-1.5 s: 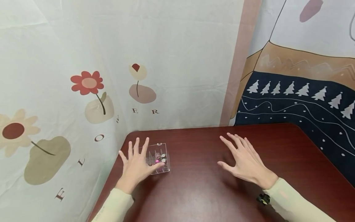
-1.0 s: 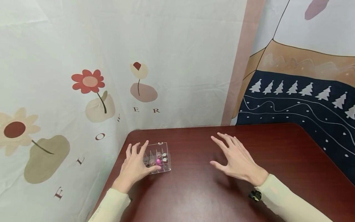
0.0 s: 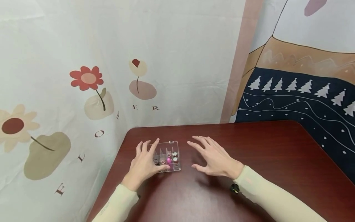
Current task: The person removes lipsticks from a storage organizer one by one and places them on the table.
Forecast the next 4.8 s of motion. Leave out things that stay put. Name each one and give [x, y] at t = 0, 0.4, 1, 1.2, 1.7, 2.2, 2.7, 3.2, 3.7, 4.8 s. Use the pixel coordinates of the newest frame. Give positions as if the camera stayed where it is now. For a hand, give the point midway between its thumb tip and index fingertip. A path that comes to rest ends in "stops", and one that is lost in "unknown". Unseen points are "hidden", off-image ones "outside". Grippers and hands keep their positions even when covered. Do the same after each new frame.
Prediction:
clear plastic lipstick organizer: [160, 158] [165, 158] [172, 160] [175, 160] [181, 160] [187, 159] [193, 159] [200, 158] [206, 157] [207, 157]
rose-gold lipstick with clear cap: [169, 154] [173, 154] [181, 155] [184, 155] [188, 155] [195, 155] [201, 154] [207, 154] [214, 153] [215, 154]
dark lipstick with silver top: [175, 155] [179, 156] [187, 156] [190, 157] [195, 157] [202, 156] [207, 155] [214, 154] [220, 154] [221, 155]
brown lipstick with silver top: [175, 161] [180, 161] [188, 162] [191, 162] [196, 162] [203, 162] [209, 161] [216, 160] [222, 160] [223, 162]
left hand: [159, 153] [163, 153] [170, 155] [172, 155] [173, 156] [173, 157] [176, 156] [182, 155] [188, 155] [190, 154]
right hand: [185, 154] [180, 155] [178, 155] [180, 155] [184, 155] [192, 154] [198, 154] [204, 153] [211, 152] [213, 150]

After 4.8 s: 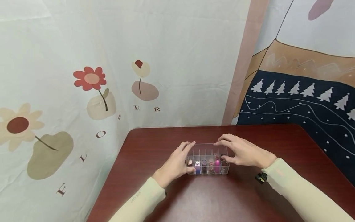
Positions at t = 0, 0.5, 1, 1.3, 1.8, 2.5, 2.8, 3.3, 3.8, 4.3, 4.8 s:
rose-gold lipstick with clear cap: [216, 156] [216, 156] [216, 156] [216, 156] [218, 156] [218, 156] [217, 154] [218, 150] [221, 143] [225, 139] [230, 136]
right hand: [214, 152] [213, 154] [213, 155] [212, 156] [212, 157] [212, 155] [212, 153] [214, 149] [219, 142] [223, 138] [228, 135]

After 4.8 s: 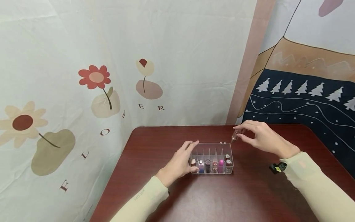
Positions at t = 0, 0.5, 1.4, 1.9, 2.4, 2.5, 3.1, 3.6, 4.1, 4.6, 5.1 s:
rose-gold lipstick with clear cap: [235, 136] [240, 137] [241, 143] [241, 147] stops
right hand: [233, 135] [238, 136] [238, 142] [237, 145] [237, 146] [237, 146] [237, 145] [237, 143] [235, 143] [230, 145] [227, 150]

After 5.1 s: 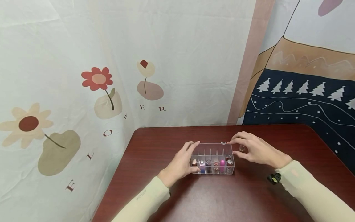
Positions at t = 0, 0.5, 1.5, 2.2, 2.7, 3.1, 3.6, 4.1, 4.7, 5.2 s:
dark lipstick with silver top: [228, 157] [228, 157] [228, 157] [228, 156] [228, 156] [228, 156] [228, 154] [227, 153] [228, 151] [230, 148]
right hand: [228, 150] [226, 154] [223, 158] [222, 158] [222, 157] [222, 155] [221, 154] [221, 151] [224, 148] [226, 145]

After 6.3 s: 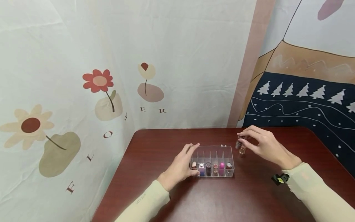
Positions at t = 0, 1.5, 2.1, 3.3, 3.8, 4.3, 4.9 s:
dark lipstick with silver top: [239, 143] [253, 141] [252, 146] [249, 151] [249, 150] stops
right hand: [236, 139] [251, 137] [249, 142] [245, 148] [244, 148] [244, 145] [237, 146]

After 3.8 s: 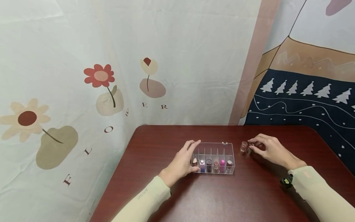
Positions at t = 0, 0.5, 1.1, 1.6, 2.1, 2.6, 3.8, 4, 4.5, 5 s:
right hand: [245, 146] [245, 143] [238, 144] [228, 153] [225, 160] [224, 162] [224, 162] [224, 161] [224, 159] [225, 157]

